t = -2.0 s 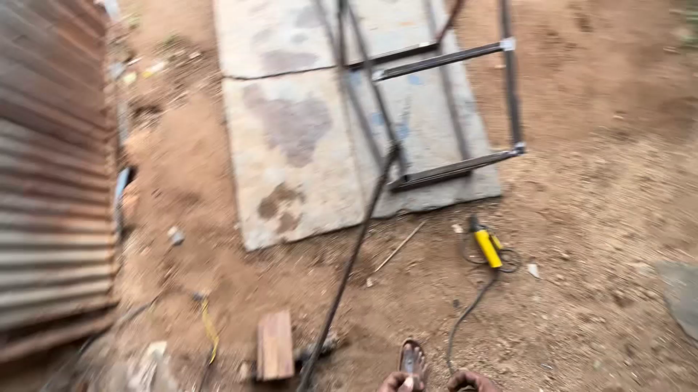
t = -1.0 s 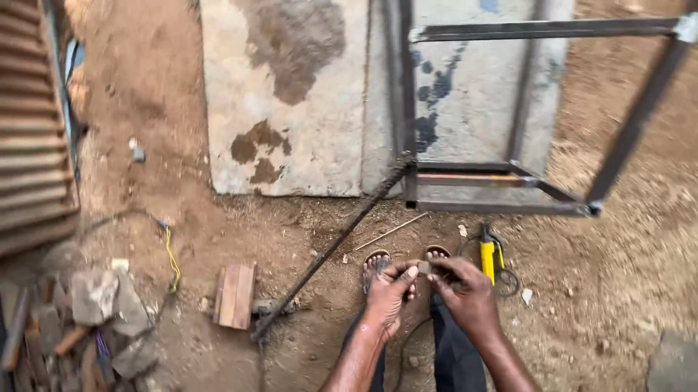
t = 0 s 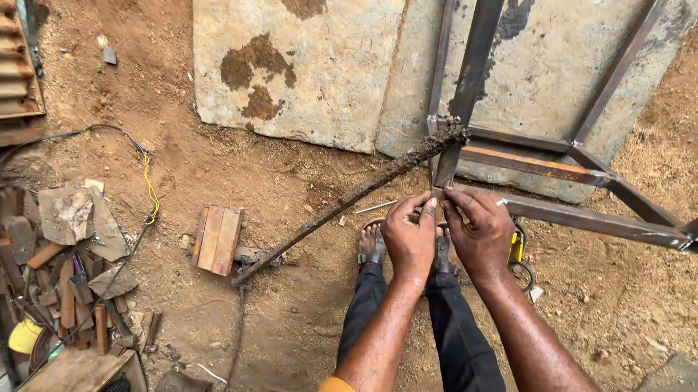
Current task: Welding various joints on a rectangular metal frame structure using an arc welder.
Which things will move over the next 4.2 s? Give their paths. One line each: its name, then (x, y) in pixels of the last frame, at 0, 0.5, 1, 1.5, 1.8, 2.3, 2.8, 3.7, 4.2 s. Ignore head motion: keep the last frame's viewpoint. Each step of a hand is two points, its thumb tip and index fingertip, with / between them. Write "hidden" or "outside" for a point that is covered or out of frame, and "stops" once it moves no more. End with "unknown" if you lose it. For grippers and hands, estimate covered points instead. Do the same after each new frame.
yellow electrode holder with rod and cable: (516, 244) (516, 244) (516, 244) (516, 244) (511, 246) (518, 260) (536, 359) (522, 325) (513, 325)
small square metal piece: (437, 194) (441, 192) (446, 195) (450, 201) (471, 197) stops
left hand: (432, 202)/(428, 193) (433, 199)/(430, 193) (434, 207)/(429, 193) (429, 209)/(420, 197) (399, 219)/(393, 201) (371, 304)/(363, 286) (404, 252)/(402, 238) (433, 211)/(431, 205) (435, 210)/(435, 206)
right hand: (445, 204)/(450, 191) (449, 201)/(454, 191) (510, 281)/(513, 276) (492, 277)/(502, 272) (486, 263)/(514, 261) (500, 275)/(517, 279) (500, 364)/(519, 333) (455, 345)/(521, 290) (451, 337)/(510, 291)

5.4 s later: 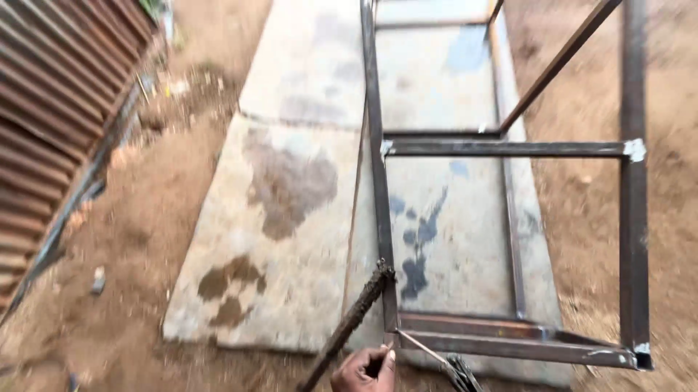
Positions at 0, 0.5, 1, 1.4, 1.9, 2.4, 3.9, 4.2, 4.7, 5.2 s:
left hand: (387, 353)/(382, 346) (401, 377)/(399, 372) (402, 374)/(400, 368) (402, 376)/(401, 375) (398, 377)/(399, 375) (398, 383)/(397, 379) (400, 373)/(398, 371) outside/(398, 391) outside outside

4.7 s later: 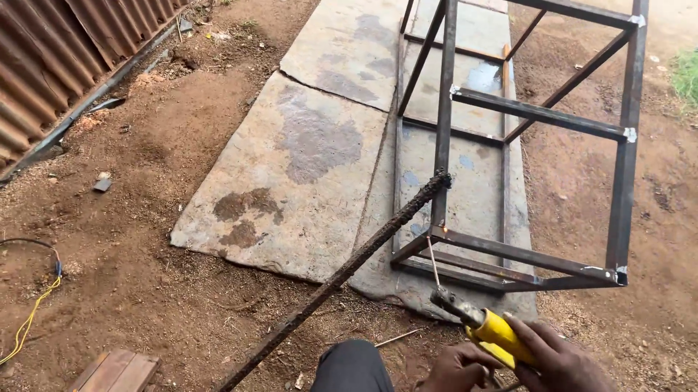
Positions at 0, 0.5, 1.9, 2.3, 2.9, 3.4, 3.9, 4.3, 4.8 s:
left hand: (482, 365)/(493, 362) (494, 377)/(506, 361) (490, 377)/(503, 362) (493, 380)/(506, 366) (492, 383)/(508, 367) (493, 382)/(506, 366) (493, 388)/(508, 373) (495, 389)/(510, 373) (497, 391)/(511, 378)
right hand: (516, 368)/(506, 310) (512, 364)/(509, 307) (508, 358)/(509, 301) (509, 361)/(510, 300) (514, 360)/(512, 306) (512, 359)/(517, 313) (519, 366)/(516, 313) (520, 367)/(521, 313) (521, 365)/(522, 319)

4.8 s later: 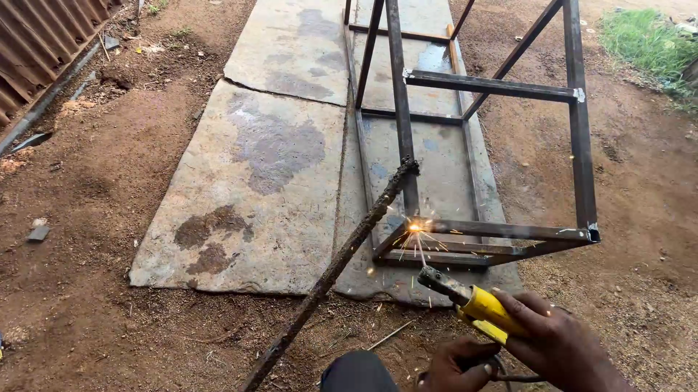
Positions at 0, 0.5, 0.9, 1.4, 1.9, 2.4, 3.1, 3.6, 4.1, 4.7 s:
yellow electrode holder with rod and cable: (481, 307) (480, 309) (485, 305) (499, 295) (491, 305) (488, 303) (484, 310) (483, 307) (485, 307) (483, 312)
left hand: (486, 368)/(497, 353) (486, 368)/(496, 352) (489, 369)/(499, 351) (485, 363)/(495, 347) (490, 365)/(500, 338) stops
right hand: (503, 339)/(497, 294) (501, 345)/(491, 290) (506, 342)/(500, 290) (513, 336)/(510, 289) (506, 340)/(503, 282) (503, 337)/(498, 280) (509, 341)/(497, 292) stops

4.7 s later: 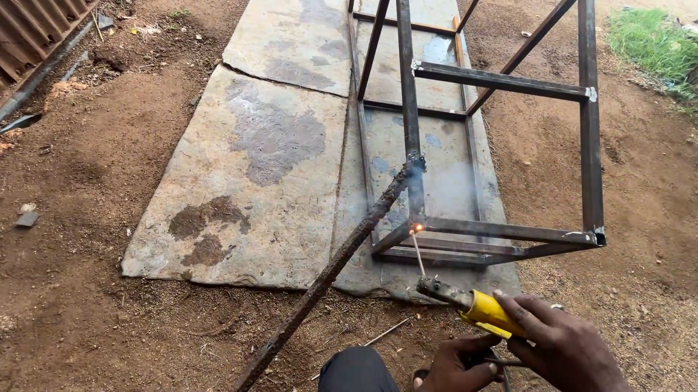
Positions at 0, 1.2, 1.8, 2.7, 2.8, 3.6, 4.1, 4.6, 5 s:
right hand: (508, 341)/(497, 291) (513, 345)/(499, 292) (507, 339)/(506, 290) (504, 342)/(497, 285) (503, 340)/(499, 284) (499, 337)/(494, 279) (499, 340)/(495, 286) (495, 335)/(491, 277) (499, 333)/(497, 278)

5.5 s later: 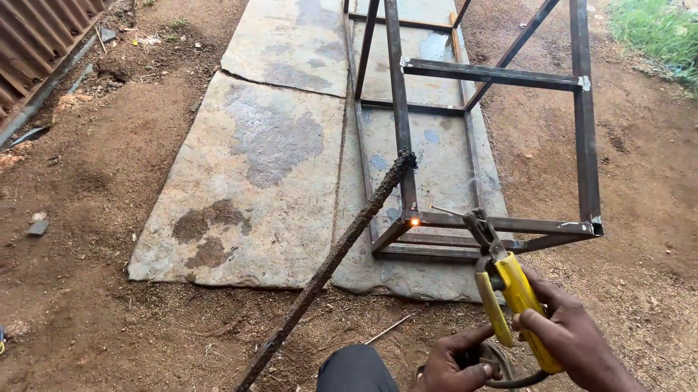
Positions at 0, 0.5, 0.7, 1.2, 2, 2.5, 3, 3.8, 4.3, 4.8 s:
yellow electrode holder with rod and cable: (507, 281) (476, 294) (474, 291) (467, 292) (465, 294) (469, 298) (517, 284) (507, 279) (522, 279) (514, 262)
left hand: (487, 368)/(498, 326) (453, 357)/(467, 333) (452, 355)/(465, 330) (448, 357)/(462, 331) (448, 360)/(462, 334) (450, 363)/(465, 337) (457, 342)/(457, 335) (512, 239)/(508, 262) (535, 314)/(521, 313) (535, 307)/(519, 301)
right hand: (518, 318)/(522, 269) (455, 328)/(491, 275) (452, 320)/(487, 274) (444, 323)/(480, 275) (444, 328)/(480, 275) (457, 337)/(477, 281) (505, 317)/(521, 266) (521, 321)/(517, 258) (534, 322)/(521, 256) (533, 299)/(517, 242)

